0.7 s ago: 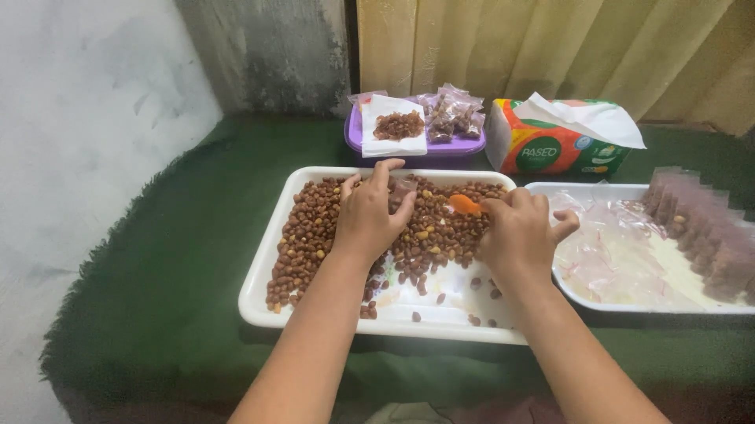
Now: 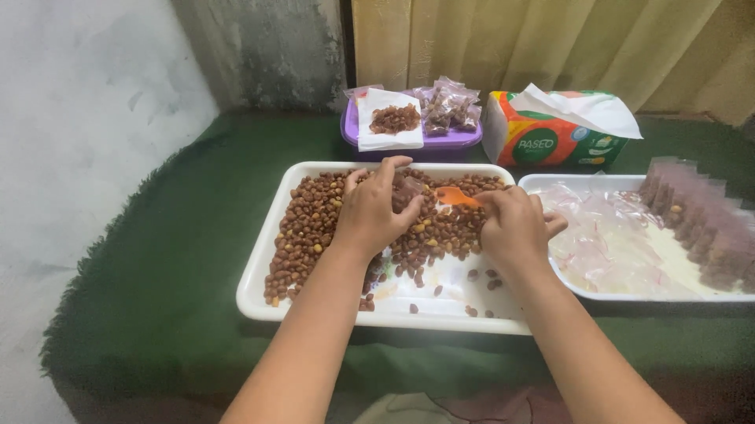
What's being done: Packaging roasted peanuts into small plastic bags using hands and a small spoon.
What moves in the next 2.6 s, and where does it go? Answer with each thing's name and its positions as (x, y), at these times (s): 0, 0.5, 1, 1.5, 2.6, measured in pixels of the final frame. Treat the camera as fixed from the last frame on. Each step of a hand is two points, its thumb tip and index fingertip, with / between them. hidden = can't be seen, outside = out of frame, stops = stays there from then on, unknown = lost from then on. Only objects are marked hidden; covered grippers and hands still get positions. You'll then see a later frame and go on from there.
small orange spoon: (454, 197) (447, 182) (451, 209) (456, 201) (449, 212)
right hand: (494, 210)/(479, 205) (482, 197)/(469, 188) (477, 215)/(470, 215) (487, 207)/(482, 209) (488, 221)/(473, 217)

